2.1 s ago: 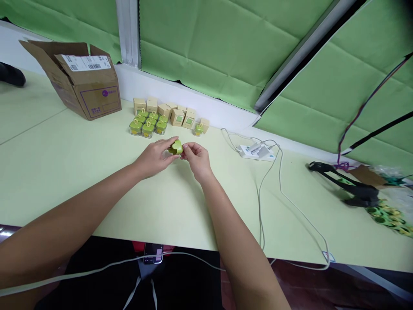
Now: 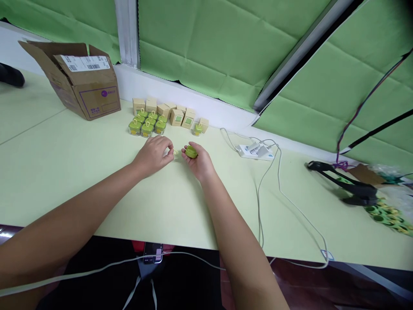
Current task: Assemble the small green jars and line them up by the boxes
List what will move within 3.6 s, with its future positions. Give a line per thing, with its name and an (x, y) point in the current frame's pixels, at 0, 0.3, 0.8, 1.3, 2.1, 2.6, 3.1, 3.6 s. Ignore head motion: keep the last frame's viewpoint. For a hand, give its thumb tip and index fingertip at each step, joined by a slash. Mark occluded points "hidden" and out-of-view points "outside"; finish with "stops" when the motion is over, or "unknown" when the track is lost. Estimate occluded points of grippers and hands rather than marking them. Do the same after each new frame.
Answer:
green jar lid: (191, 152) (191, 154) (190, 155) (190, 155) (188, 154) (185, 159) stops
small clear plastic jar: (166, 152) (168, 154) (163, 144) stops
left hand: (172, 152)/(171, 153) (174, 155)/(173, 156) (177, 160)/(177, 160) (176, 163)/(177, 164) (174, 164)/(174, 167) (174, 160)/(176, 161) (173, 152)/(166, 154) (174, 154)/(158, 160)
right hand: (191, 141)/(192, 143) (192, 146)/(191, 147) (192, 149)/(190, 148) (192, 148)/(190, 148) (189, 154)/(187, 150) (187, 157)/(181, 154) (186, 160)/(180, 158) (187, 160)/(181, 158)

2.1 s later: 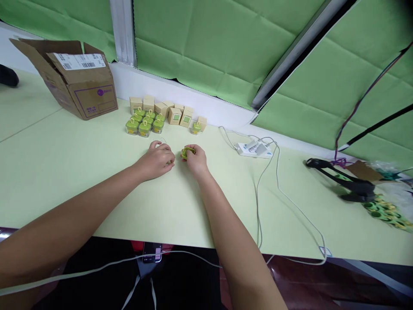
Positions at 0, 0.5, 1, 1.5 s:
green jar lid: (186, 153) (183, 158) stops
left hand: (172, 163)/(172, 166) (171, 159)/(174, 160) (170, 151)/(163, 153) (171, 153)/(155, 160)
right hand: (187, 153)/(185, 148) (185, 156)/(179, 153) (184, 159)/(178, 157) (185, 158)/(179, 157)

